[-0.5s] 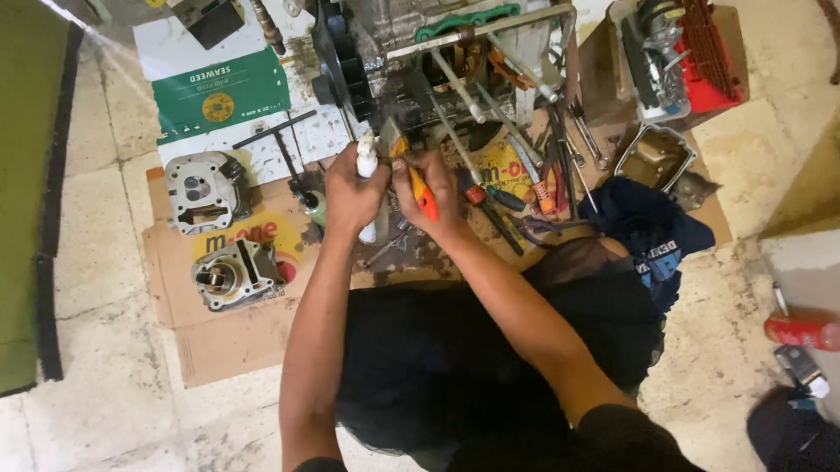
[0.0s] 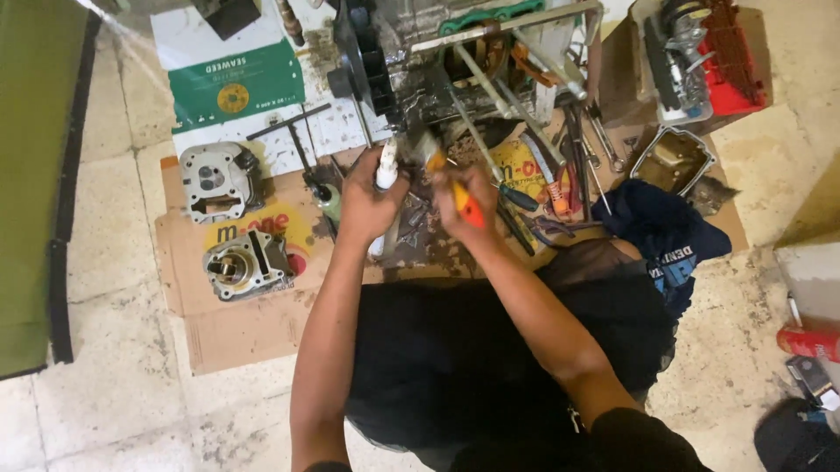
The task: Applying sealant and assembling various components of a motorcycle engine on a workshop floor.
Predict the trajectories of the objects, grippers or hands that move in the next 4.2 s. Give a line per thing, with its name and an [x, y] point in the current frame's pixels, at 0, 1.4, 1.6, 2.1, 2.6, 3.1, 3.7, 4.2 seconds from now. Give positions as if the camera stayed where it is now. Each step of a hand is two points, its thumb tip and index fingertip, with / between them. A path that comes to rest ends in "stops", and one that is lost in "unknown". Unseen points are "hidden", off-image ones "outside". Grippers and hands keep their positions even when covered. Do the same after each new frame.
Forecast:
white spray bottle: [385, 184] [404, 172] [408, 178] [425, 182] [422, 192] [423, 198] [443, 191] [427, 197]
paintbrush with yellow and orange handle: [449, 181] [472, 154] [468, 140] [534, 135] [459, 181] [527, 137] [544, 144] [514, 162]
left hand: [406, 172]/[401, 153] [425, 155]/[419, 140] [430, 159]/[422, 149] [446, 168]/[439, 162] [440, 178]/[433, 171] [446, 186]/[434, 183] [463, 177]/[454, 174] [441, 189]/[433, 171]
right hand: [437, 176]/[443, 187] [460, 152]/[467, 156] [458, 134]/[463, 140] [513, 131]/[522, 134] [447, 178]/[450, 186] [524, 140]/[524, 145] [539, 140]/[543, 146] [486, 146]/[480, 162]

